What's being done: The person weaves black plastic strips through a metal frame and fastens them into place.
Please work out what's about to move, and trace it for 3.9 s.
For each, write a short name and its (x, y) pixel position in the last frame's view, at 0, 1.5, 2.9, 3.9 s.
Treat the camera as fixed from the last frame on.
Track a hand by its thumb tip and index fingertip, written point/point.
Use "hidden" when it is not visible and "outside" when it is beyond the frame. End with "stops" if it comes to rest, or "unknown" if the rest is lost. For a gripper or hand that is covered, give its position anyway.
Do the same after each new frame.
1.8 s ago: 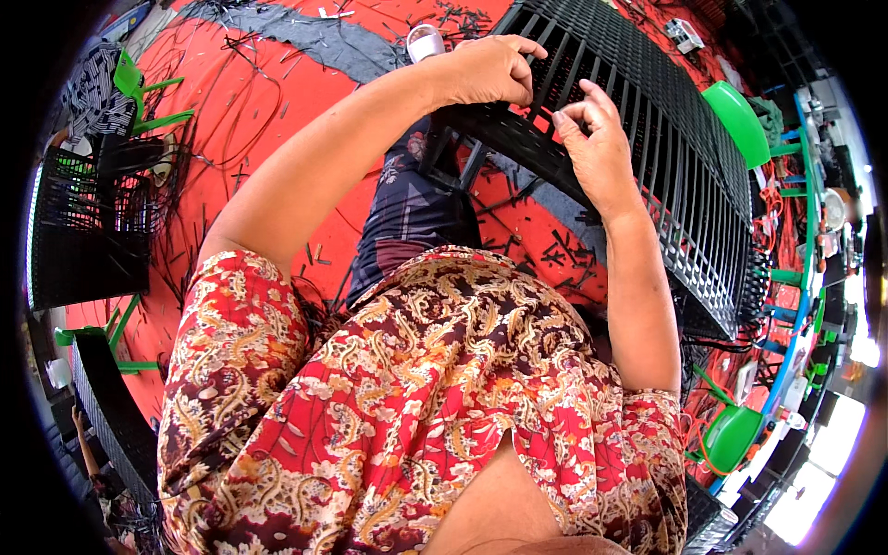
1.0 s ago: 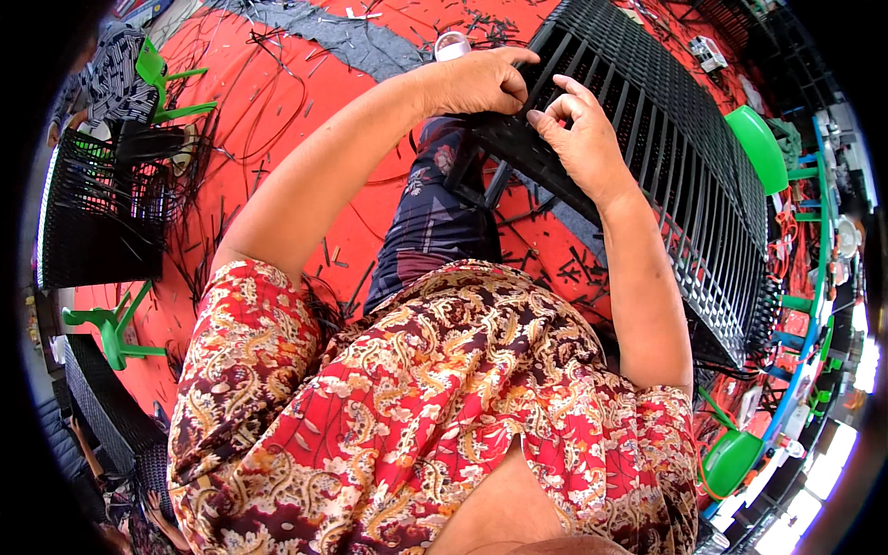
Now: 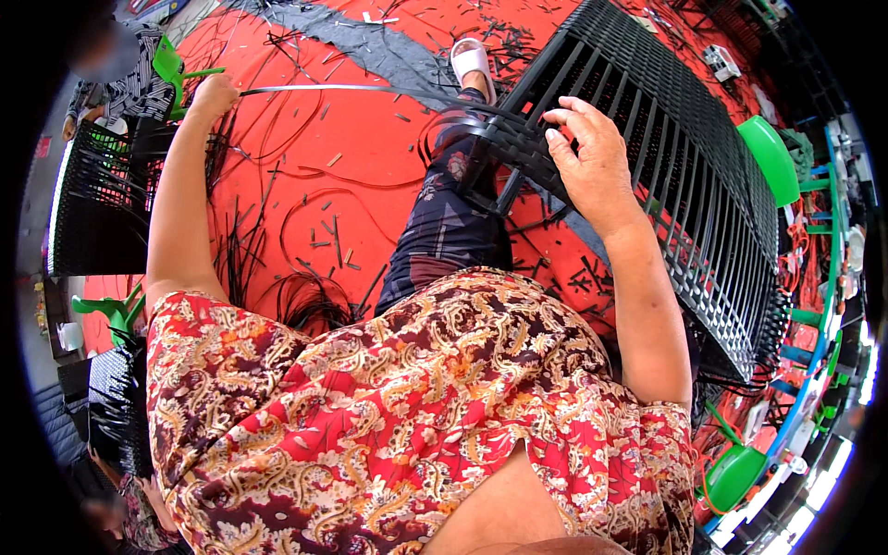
long black plastic strip: (326, 87) (421, 93) (481, 48) (540, 53)
left hand: (232, 88)/(229, 78) (368, 74)/(374, 65) (503, 18)/(513, 59) (510, 100)/(536, 88)
right hand: (551, 136)/(552, 118) (572, 145)/(570, 119) (587, 137)/(582, 126) (585, 134)/(578, 122)

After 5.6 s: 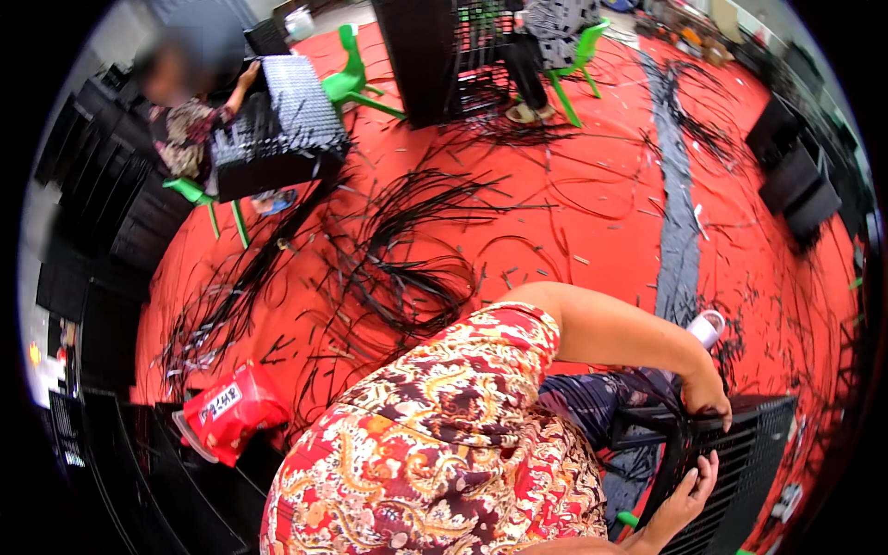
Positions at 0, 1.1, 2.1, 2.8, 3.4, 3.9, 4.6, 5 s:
left hand: (694, 421)/(721, 433) (689, 409)/(714, 419) (701, 437)/(708, 425) (693, 438)/(701, 434) (694, 431)/(705, 423) (693, 430)/(705, 423) (691, 435)/(703, 427) (683, 442)/(692, 435)
right hand: (699, 473)/(704, 462) (697, 468)/(698, 457) (695, 458)/(704, 449) (675, 453)/(706, 436) (667, 450)/(709, 431) (666, 451)/(708, 430) (665, 452)/(705, 432) (662, 459)/(703, 438)

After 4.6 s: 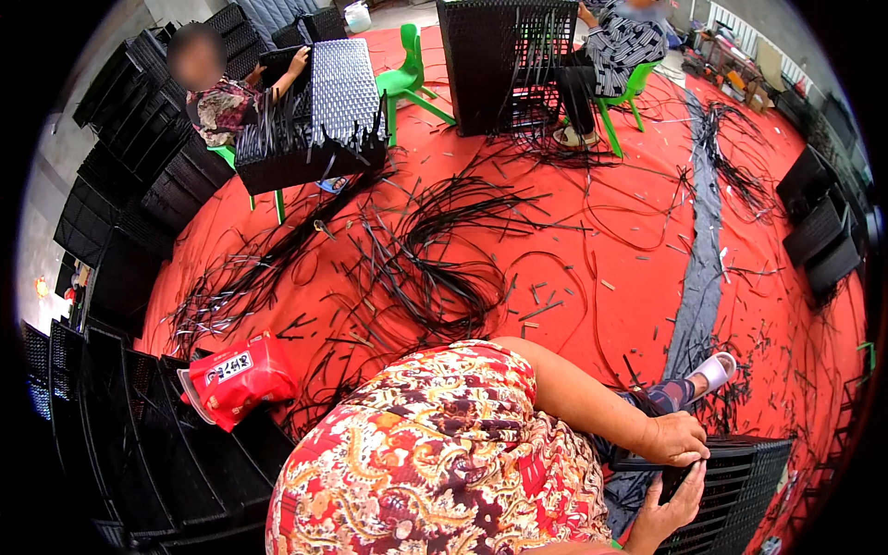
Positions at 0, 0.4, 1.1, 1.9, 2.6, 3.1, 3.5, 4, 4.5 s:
black woven metal furniture frame: (728, 497) (728, 497) (682, 537) (650, 554) (651, 553) (655, 546) stops
left hand: (688, 463)/(700, 457) (679, 469)/(688, 463) (658, 456)/(672, 452) (655, 472)/(669, 467) (603, 525)/(631, 535) (609, 519)/(635, 529) (633, 531)/(646, 539) outside outside
right hand: (662, 474)/(702, 459) (658, 480)/(699, 465) (611, 520)/(646, 519) outside outside outside outside outside outside

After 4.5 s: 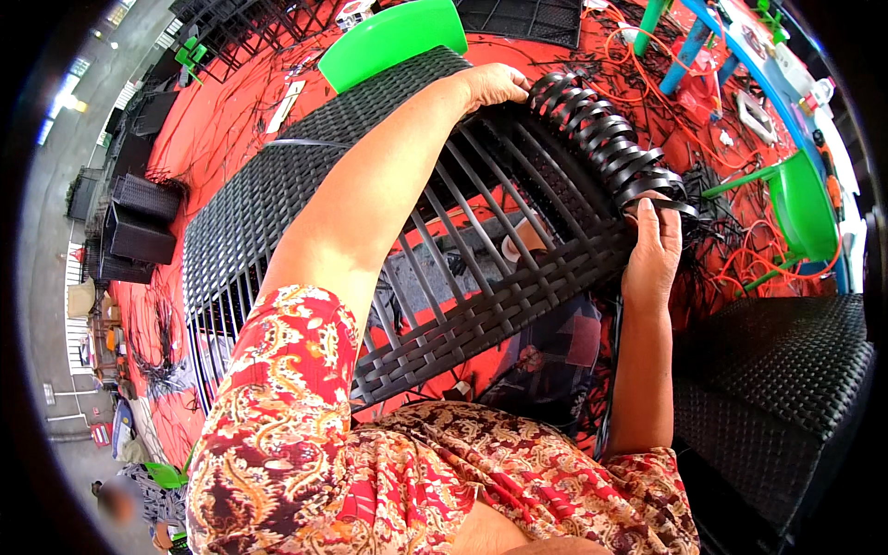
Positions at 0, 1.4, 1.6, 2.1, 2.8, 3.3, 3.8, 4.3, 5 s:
long black plastic strip: hidden (187, 297) (248, 343) (636, 271) (799, 159) (805, 171) (805, 176) (796, 166) (776, 155)
left hand: (533, 102)/(534, 101) (105, 308)/(112, 273) (113, 317)/(130, 281) unknown
right hand: (648, 203)/(642, 195) (179, 12)/(190, 25) outside (696, 101)/(647, 111) (747, 242)/(747, 248) (744, 263)/(744, 261) (750, 259)/(750, 259) (762, 276)/(754, 264) (660, 194)/(652, 193)

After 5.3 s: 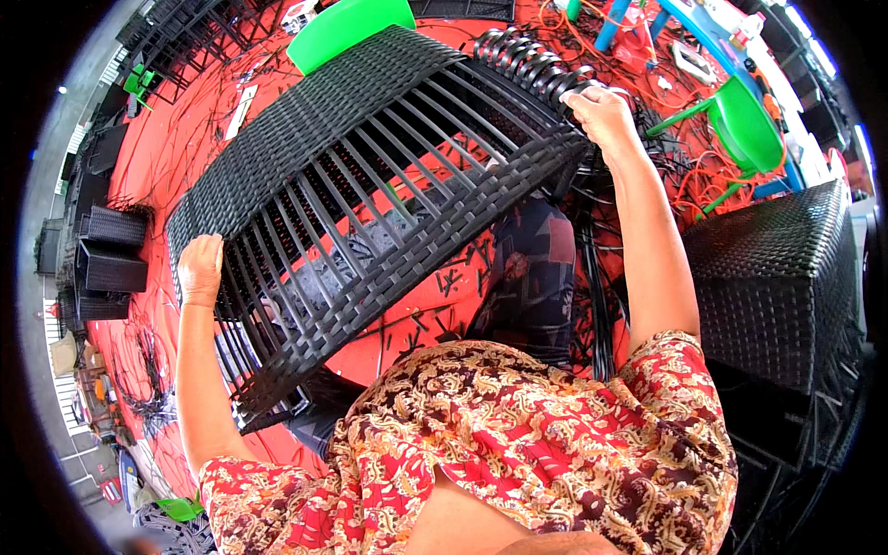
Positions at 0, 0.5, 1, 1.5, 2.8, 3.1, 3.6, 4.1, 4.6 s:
long black plastic strip: (699, 78) (672, 69) (406, 81) (392, 212) (485, 269) (451, 181) (557, 96) (549, 114) (548, 122)
left hand: (219, 245)/(218, 238) (211, 259)/(208, 257) (226, 239)/(251, 173) (210, 236)/(227, 221) (439, 227)/(470, 225) (542, 296)/(556, 292) (525, 244)/(532, 228) (500, 136)/(488, 135) (515, 141)/(510, 136)
right hand: (562, 94)/(575, 110) (771, 42)/(760, 36) (387, 214)/(383, 202) (582, 206)/(568, 182) (533, 281)/(531, 259) (496, 249)/(469, 238) (583, 133)/(578, 138) (574, 109)/(587, 110) (568, 112)/(576, 112)

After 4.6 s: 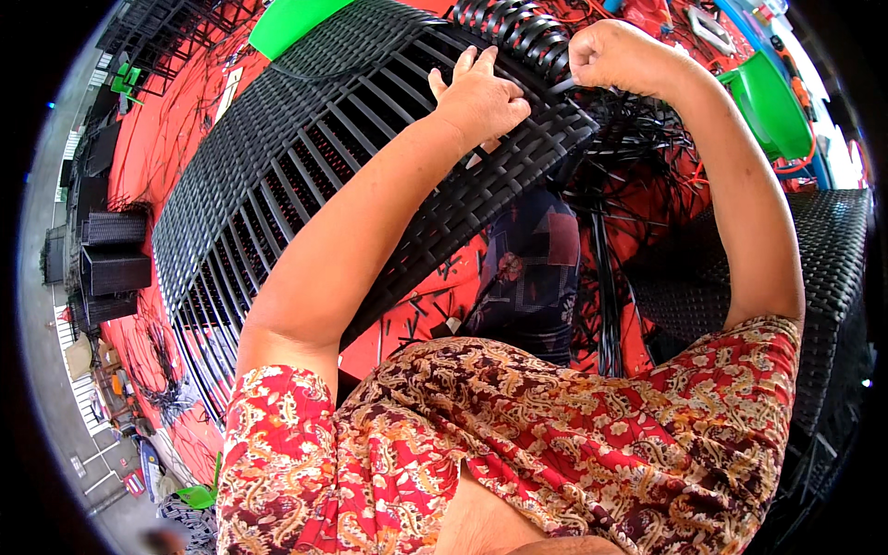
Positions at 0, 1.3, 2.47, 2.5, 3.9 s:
long black plastic strip: (559, 89) (494, 106) (465, 121) (462, 119) (419, 151)
left hand: (523, 109)/(516, 103) (489, 123)/(487, 114) (460, 137)/(458, 125) (459, 134)/(459, 124) (413, 172)/(411, 169)
right hand: (582, 78)/(591, 78) (504, 101)/(524, 99) (470, 113)/(484, 111) (466, 110)/(477, 107) (424, 149)/(440, 146)

